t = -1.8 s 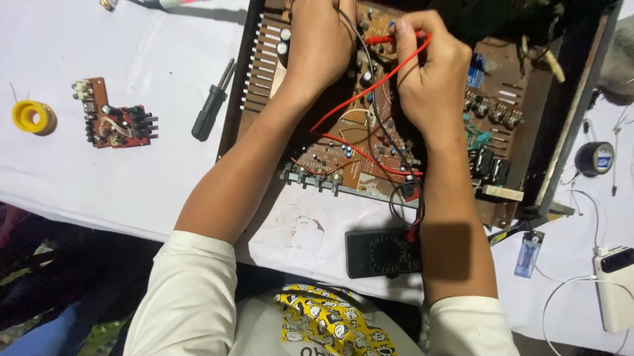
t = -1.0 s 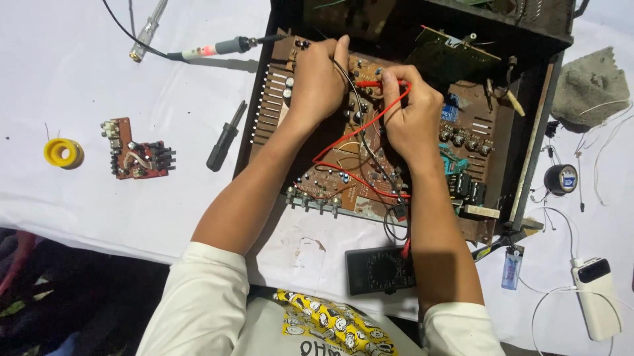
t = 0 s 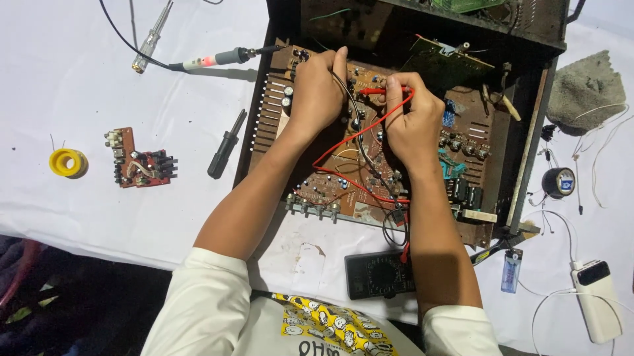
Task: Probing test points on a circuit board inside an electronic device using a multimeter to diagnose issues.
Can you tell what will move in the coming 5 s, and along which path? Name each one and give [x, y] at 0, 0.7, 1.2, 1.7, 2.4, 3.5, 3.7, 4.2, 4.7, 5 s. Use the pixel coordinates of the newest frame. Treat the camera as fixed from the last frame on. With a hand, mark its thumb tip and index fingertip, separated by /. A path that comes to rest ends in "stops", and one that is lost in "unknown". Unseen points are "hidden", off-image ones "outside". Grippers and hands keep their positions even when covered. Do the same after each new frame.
left hand: [344, 48]/[335, 85] [346, 47]/[335, 84] [350, 51]/[340, 85] [349, 50]/[335, 86] [351, 51]/[339, 83] [348, 50]/[337, 84] [347, 49]/[335, 84] [358, 61]/[342, 86] [352, 66]/[335, 84] [348, 66]/[332, 81]

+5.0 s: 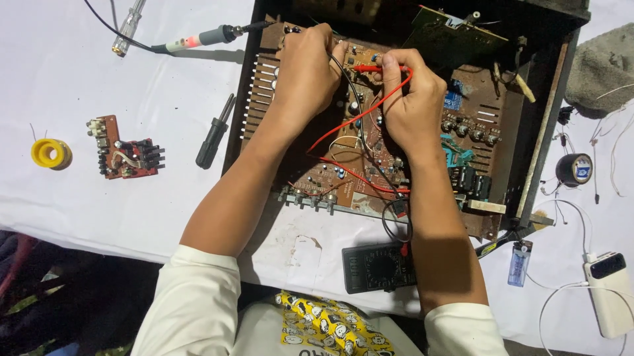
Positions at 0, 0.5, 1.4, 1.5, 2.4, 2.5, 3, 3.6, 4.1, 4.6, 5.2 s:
left hand: [343, 44]/[327, 60] [346, 30]/[327, 54] [342, 33]/[322, 56] [342, 32]/[322, 55] [344, 34]/[323, 57] [345, 34]/[325, 57] [344, 36]/[326, 55] [338, 31]/[320, 53] stops

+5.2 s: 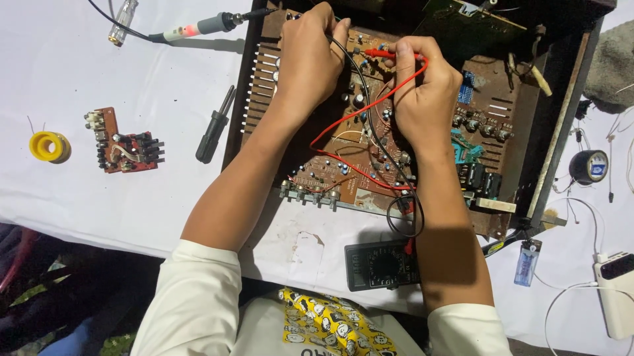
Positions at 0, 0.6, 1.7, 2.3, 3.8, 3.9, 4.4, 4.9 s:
red multimeter probe: [383, 53] [380, 56] [377, 48] [371, 47] stops
left hand: [345, 18]/[328, 41] [346, 18]/[329, 39] [343, 2]/[329, 29] [352, 8]/[336, 36] [346, 13]/[334, 30] stops
right hand: [403, 45]/[393, 50] [400, 47]/[390, 51] [396, 46]/[388, 47] [385, 52]/[377, 44] stops

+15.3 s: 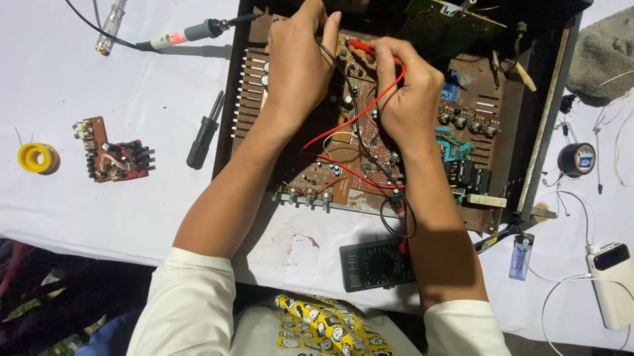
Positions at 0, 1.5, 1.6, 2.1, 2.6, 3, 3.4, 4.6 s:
red multimeter probe: [364, 46] [369, 57] [368, 56] [379, 48] [369, 50] [371, 49] stops
black multimeter probe: [318, 40] [322, 41] [321, 40] [319, 40] [321, 43] [323, 44] [328, 49] [327, 47]
left hand: [336, 13]/[324, 32] [337, 21]/[322, 41] [337, 21]/[322, 41] [336, 13]/[324, 33] [336, 17]/[326, 37] [341, 16]/[329, 38] [346, 20]/[336, 37] [345, 20]/[335, 38]
right hand: [381, 49]/[372, 45] [387, 47]/[378, 51] [388, 46]/[378, 52] [400, 40]/[389, 47] [386, 45]/[376, 47] [389, 44]/[380, 47] stops

